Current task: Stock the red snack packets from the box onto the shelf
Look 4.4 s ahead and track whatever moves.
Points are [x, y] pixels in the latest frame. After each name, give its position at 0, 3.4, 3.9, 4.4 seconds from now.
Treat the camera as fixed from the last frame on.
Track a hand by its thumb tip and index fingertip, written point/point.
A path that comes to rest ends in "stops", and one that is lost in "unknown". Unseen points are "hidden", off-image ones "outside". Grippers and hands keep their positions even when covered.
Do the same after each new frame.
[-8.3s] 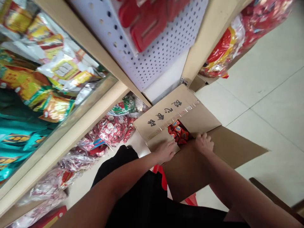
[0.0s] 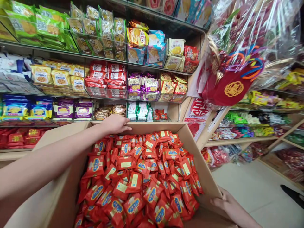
cardboard box of red snack packets: [138, 177] [159, 154] [156, 144] [159, 137]
left hand: [132, 128]/[125, 124] [153, 128]/[148, 126] [149, 124]/[148, 123] [150, 122]/[151, 123]

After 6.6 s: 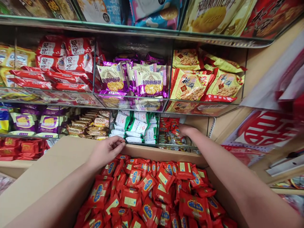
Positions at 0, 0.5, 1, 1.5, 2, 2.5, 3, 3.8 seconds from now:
cardboard box of red snack packets: [152, 190] [153, 194] [151, 197] [151, 200] [152, 202] [153, 205] [151, 201] [150, 201]
small red snack packet: [176, 130] [173, 124] [169, 125] [176, 127] [177, 130] [177, 126] [171, 128] [175, 129]
right hand: [181, 139]/[179, 132] [167, 132]/[168, 124] [168, 131]/[170, 125] [177, 133]/[178, 127] [178, 137]/[180, 132] [179, 134]/[180, 122] [164, 136]/[168, 130] [176, 137]/[176, 130]

